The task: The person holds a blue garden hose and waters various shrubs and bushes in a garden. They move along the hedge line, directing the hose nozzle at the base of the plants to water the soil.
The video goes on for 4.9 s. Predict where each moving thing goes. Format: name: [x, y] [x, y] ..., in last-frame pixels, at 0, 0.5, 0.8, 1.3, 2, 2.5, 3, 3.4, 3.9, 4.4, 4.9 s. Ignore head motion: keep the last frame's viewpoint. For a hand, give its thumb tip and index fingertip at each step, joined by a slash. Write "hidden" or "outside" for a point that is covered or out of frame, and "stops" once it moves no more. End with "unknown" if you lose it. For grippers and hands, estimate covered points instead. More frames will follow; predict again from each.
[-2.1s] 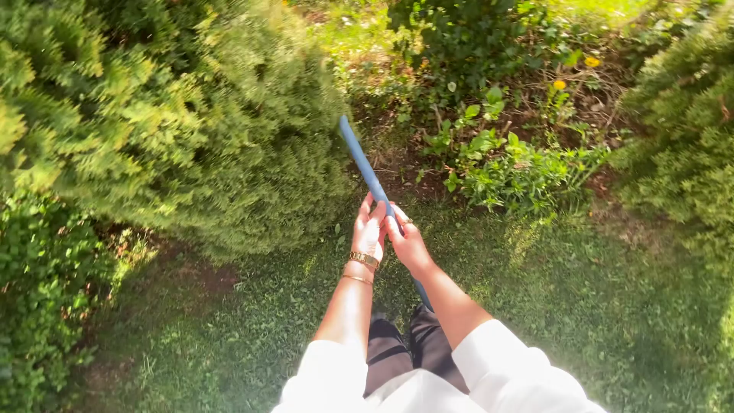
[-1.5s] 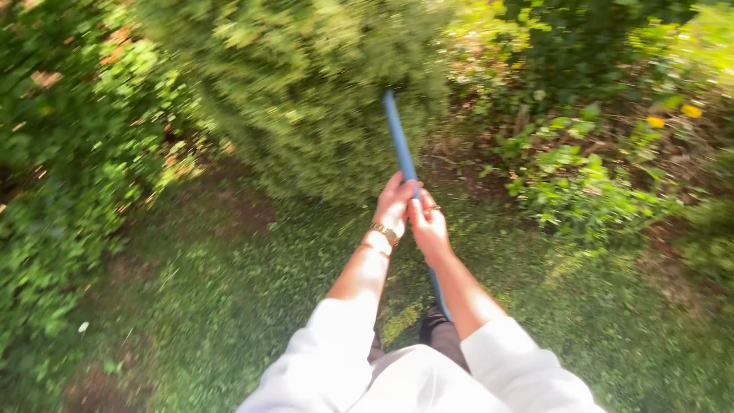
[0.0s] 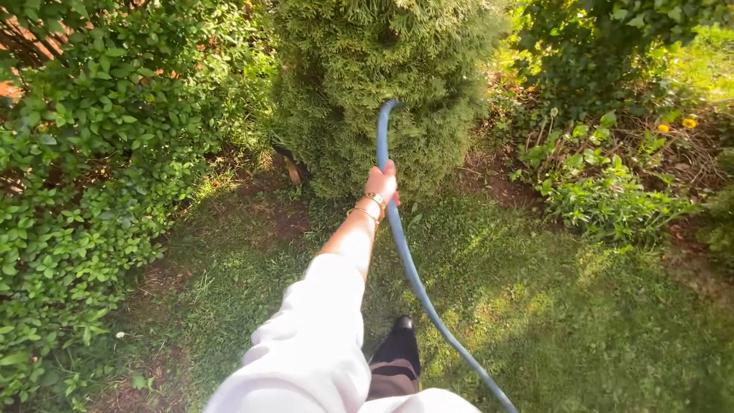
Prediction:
blue garden hose: [406, 258] [378, 272] [349, 254] [270, 191] [279, 188] [218, 135] [184, 158] [178, 166] [246, 150] [290, 175] [295, 178]
left hand: [392, 162]/[388, 175] [356, 163]/[356, 175] [319, 150]/[323, 164] [269, 117]/[269, 138] [234, 75]/[235, 95] outside/[132, 14] [111, 4]/[114, 28] [179, 79]/[181, 97] [247, 154]/[250, 169] [275, 191]/[284, 184] [281, 197]/[286, 181]

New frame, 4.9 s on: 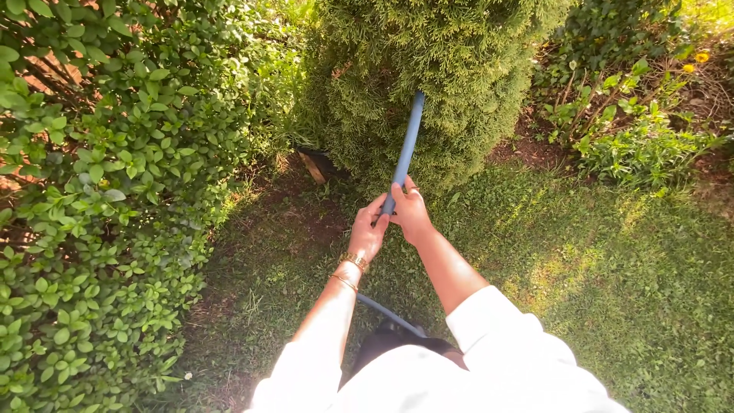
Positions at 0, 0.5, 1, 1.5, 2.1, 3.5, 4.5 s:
blue garden hose: [396, 189] [392, 167] [391, 168] [356, 169] [305, 174] [301, 191] [423, 275]
left hand: [388, 214]/[386, 195] [389, 192]/[386, 165] [388, 195]/[384, 168] [352, 191]/[349, 170] [302, 188]/[303, 168] [306, 201]/[305, 178] [414, 247]/[429, 238]
right hand: [396, 183]/[405, 176] [390, 171]/[402, 156] [389, 173]/[402, 158] [352, 174]/[367, 154] [295, 177]/[310, 167] [276, 209]/[296, 188] [461, 224]/[472, 218]

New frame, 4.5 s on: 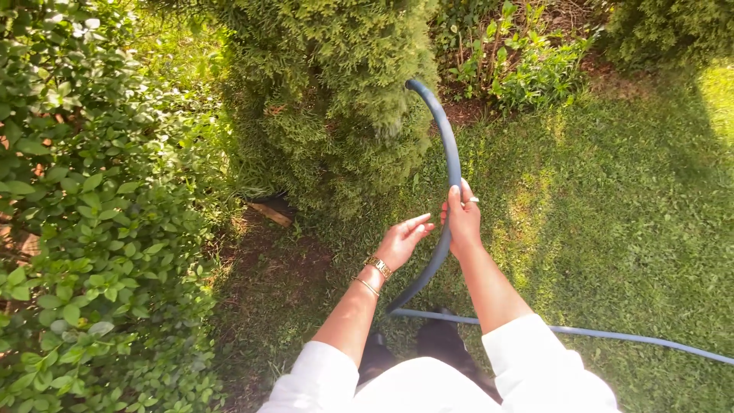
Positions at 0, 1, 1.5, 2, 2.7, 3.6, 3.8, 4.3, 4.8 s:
blue garden hose: [442, 250] [491, 176] [475, 180] [472, 177] [498, 130] [536, 64] [519, 26] [529, 26] [516, 57]
left hand: [423, 228]/[432, 214] [453, 210]/[450, 194] [408, 176]/[412, 167] [390, 160]/[393, 151] [426, 116]/[425, 107] [545, 37]/[532, 28] [541, 23]/[524, 18] [548, 32]/[528, 33] [536, 59]/[518, 71]
right hand: [453, 188]/[458, 179] [502, 107]/[500, 104] [488, 101]/[487, 98] [482, 97]/[479, 95] [502, 55]/[496, 56] [531, 23]/[519, 22] [526, 28]/[517, 24] [527, 38]/[516, 31] [527, 69]/[514, 60]

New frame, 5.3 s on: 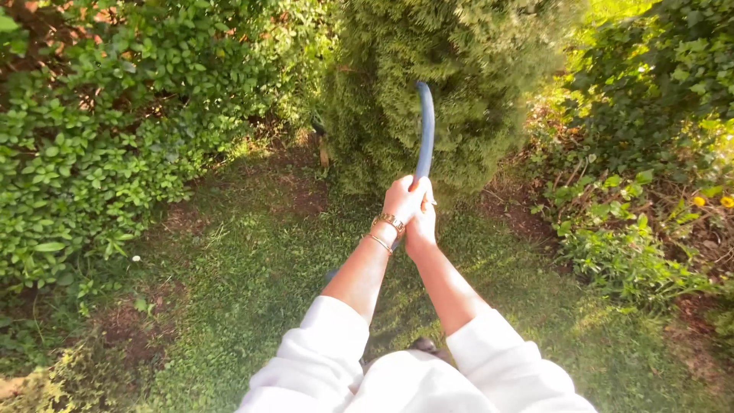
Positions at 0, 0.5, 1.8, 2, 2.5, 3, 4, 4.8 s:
blue garden hose: [422, 170] [342, 184] [333, 149] [337, 134] [347, 123] [313, 130] [254, 118] [275, 113]
left hand: [428, 181]/[426, 193] [346, 191]/[350, 191] [328, 163]/[327, 160] [333, 162]/[331, 158] [346, 162]/[343, 157] [318, 169]/[313, 170] [257, 154]/[259, 153] [269, 145]/[273, 143]
right hand: [416, 186]/[423, 173] [340, 198]/[351, 183] [333, 111]/[341, 106] [337, 99]/[346, 97] [342, 92]/[348, 89] [307, 107]/[318, 106] [241, 112]/[256, 114] [266, 111]/[280, 111]

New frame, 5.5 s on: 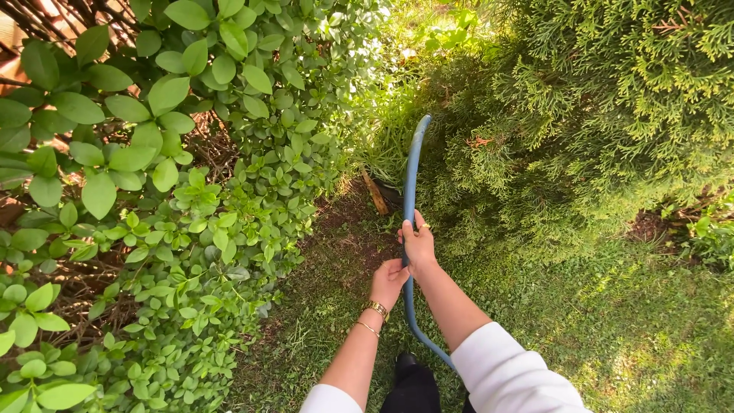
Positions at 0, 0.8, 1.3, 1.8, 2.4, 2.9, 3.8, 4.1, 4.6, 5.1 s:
blue garden hose: [409, 218] [412, 211] [413, 210] [397, 214] [389, 218] [389, 193] [385, 200] [393, 214] [427, 226] [465, 245]
left hand: [411, 270]/[404, 262] [397, 269]/[403, 268] [387, 269]/[395, 268] [380, 266]/[385, 264] [379, 221]/[375, 217] [392, 195]/[386, 190] [388, 201]/[382, 196] [389, 213]/[383, 204] [420, 231]/[417, 219] [483, 264]/[457, 250]
right hand: [407, 222]/[416, 212] [409, 216]/[417, 207] [411, 214]/[420, 205] [396, 220]/[403, 208] [390, 225]/[395, 211] [394, 215]/[398, 200] [384, 222]/[389, 206] [388, 228]/[393, 213] [431, 230]/[431, 211] [465, 225]/[464, 205]

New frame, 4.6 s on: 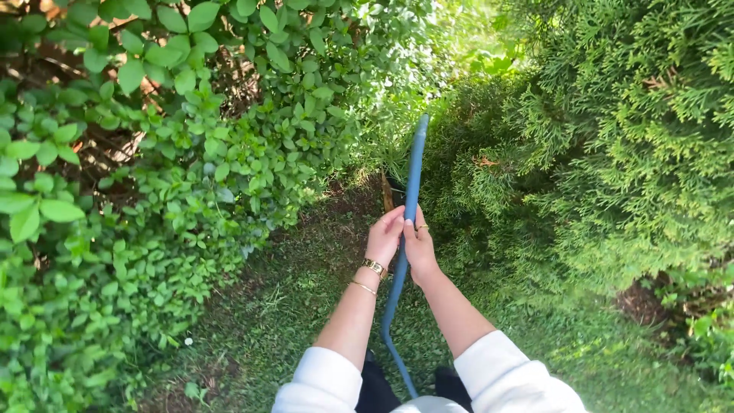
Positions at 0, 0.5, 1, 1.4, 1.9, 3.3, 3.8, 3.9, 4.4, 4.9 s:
blue garden hose: [409, 216] [437, 242] [457, 256] [469, 259] [442, 271] [489, 380] [490, 375] [494, 373] [488, 364] [473, 349]
left hand: [401, 218]/[404, 207] [446, 261]/[429, 244] [464, 288]/[449, 275] [460, 319]/[446, 304] [413, 366]/[405, 353] outside outside outside outside [446, 412]/[432, 403]
right hand: [411, 220]/[418, 205] [442, 223]/[448, 207] [470, 227]/[470, 211] [484, 231]/[481, 213] [453, 235]/[439, 223] [480, 332]/[472, 313] [482, 332]/[479, 319] [488, 330]/[488, 316] [479, 319]/[479, 303] [479, 314]/[479, 294]

